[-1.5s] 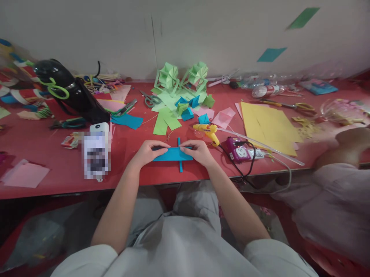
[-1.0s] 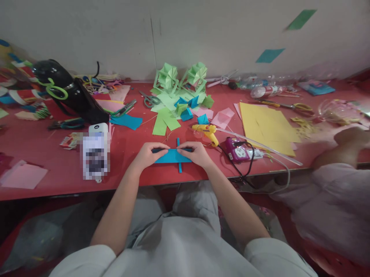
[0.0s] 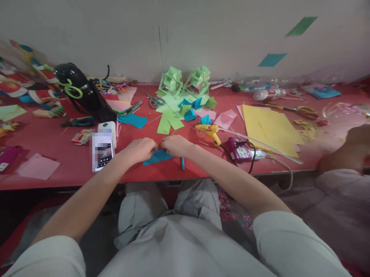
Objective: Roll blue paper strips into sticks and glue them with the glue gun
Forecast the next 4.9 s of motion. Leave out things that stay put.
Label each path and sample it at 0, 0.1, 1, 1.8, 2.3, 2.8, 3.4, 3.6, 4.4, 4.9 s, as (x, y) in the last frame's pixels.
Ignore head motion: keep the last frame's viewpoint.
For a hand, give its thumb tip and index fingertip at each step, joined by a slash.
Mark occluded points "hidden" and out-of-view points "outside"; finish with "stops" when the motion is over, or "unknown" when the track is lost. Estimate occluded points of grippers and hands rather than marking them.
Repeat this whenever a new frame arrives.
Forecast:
left hand: (151, 150)/(154, 154) (151, 150)/(154, 153) (159, 164)/(159, 152) (151, 154)/(155, 156) (151, 155)/(156, 152) (149, 156)/(155, 155) (149, 158)/(154, 158) (150, 159)/(154, 159) (153, 162)/(157, 158) (162, 169)/(159, 156)
right hand: (167, 147)/(164, 149) (167, 147)/(165, 149) (167, 155)/(165, 153) (167, 149)/(164, 152) (169, 153)/(166, 149) (173, 149)/(169, 152) (169, 151)/(166, 153) (169, 152)/(167, 153) (169, 155)/(167, 155) (169, 160)/(165, 152)

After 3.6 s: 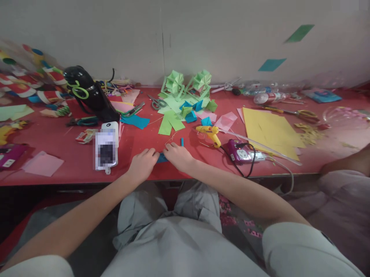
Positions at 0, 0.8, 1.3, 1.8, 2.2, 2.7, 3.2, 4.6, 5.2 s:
left hand: (151, 158)/(155, 159) (154, 161)/(158, 158) (162, 169)/(160, 156) (165, 170)/(159, 155) (166, 171)/(160, 156) (165, 172)/(160, 157) (156, 161)/(158, 159) (149, 158)/(155, 157) (148, 162)/(152, 162)
right hand: (170, 152)/(167, 154) (169, 155)/(167, 156) (170, 161)/(166, 152) (172, 163)/(165, 152) (172, 165)/(165, 153) (171, 167)/(165, 154) (171, 165)/(165, 154) (169, 152)/(167, 154) (169, 159)/(167, 160)

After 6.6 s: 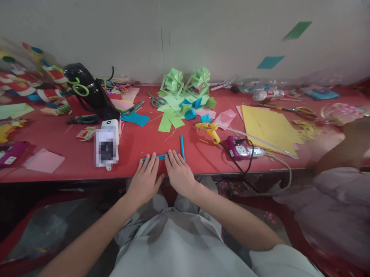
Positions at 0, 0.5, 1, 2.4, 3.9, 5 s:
blue paper strip: (161, 157) (162, 158) (163, 158) (169, 154) stops
left hand: (162, 175)/(159, 158) (161, 174)/(159, 159) (160, 174)/(158, 159) (168, 158)/(171, 158) (170, 162)/(169, 143) (169, 162)/(167, 135)
right hand: (170, 169)/(166, 156) (172, 171)/(167, 158) (173, 172)/(167, 159) (176, 150)/(167, 148) (171, 154)/(168, 147) (208, 133)/(211, 131)

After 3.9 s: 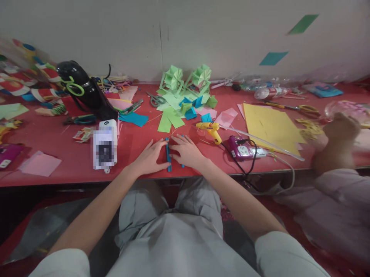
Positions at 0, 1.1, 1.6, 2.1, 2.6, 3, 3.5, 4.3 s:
yellow glue gun: (211, 129) (210, 127) (193, 138) (184, 134) (183, 135) (183, 136) (183, 141) (184, 151)
left hand: (170, 164)/(169, 144) (169, 163)/(167, 136) stops
right hand: (171, 155)/(168, 148) (209, 133)/(212, 131) (191, 145)/(193, 145) (184, 141)/(186, 143) (183, 141)/(188, 144) (183, 143)/(190, 145) (184, 148)/(192, 151) (186, 159)/(190, 161)

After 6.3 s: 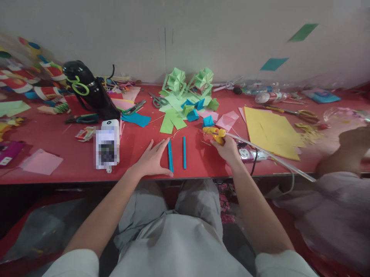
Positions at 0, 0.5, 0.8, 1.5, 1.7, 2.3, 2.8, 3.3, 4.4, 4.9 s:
left hand: (173, 176)/(171, 137) (174, 176)/(171, 138) (174, 174)/(173, 138) (174, 169)/(174, 138) (174, 168)/(172, 140) (174, 169)/(174, 142) stops
right hand: (211, 140)/(216, 140) (211, 151)/(209, 146) (177, 171)/(166, 166) (180, 172)/(169, 165) (181, 172)/(169, 165) (181, 171)/(170, 165) (185, 161)/(175, 157) (174, 133)/(172, 134) (179, 133)/(173, 130) (175, 131)/(166, 128)

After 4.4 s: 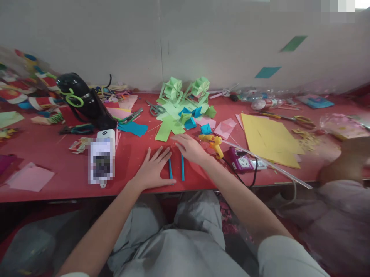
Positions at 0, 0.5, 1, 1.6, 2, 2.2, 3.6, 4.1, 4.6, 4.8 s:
blue paper strip: (134, 129) (134, 129) (134, 129) (130, 131) (149, 122) (177, 131) (177, 153) stops
left hand: (175, 181)/(173, 152) (175, 181)/(172, 151) (176, 182)/(172, 151) (174, 178)/(172, 154) (175, 178)/(171, 151) (172, 172)/(169, 149) (171, 146)/(170, 146) (174, 149)/(174, 147) (176, 150)/(175, 147) (173, 145)/(173, 143)
right hand: (177, 143)/(170, 139) (172, 140)/(163, 137) (166, 129)/(161, 129) (140, 135)/(140, 136) (162, 123)/(161, 124) (187, 135)/(186, 136) (184, 150)/(182, 148) stops

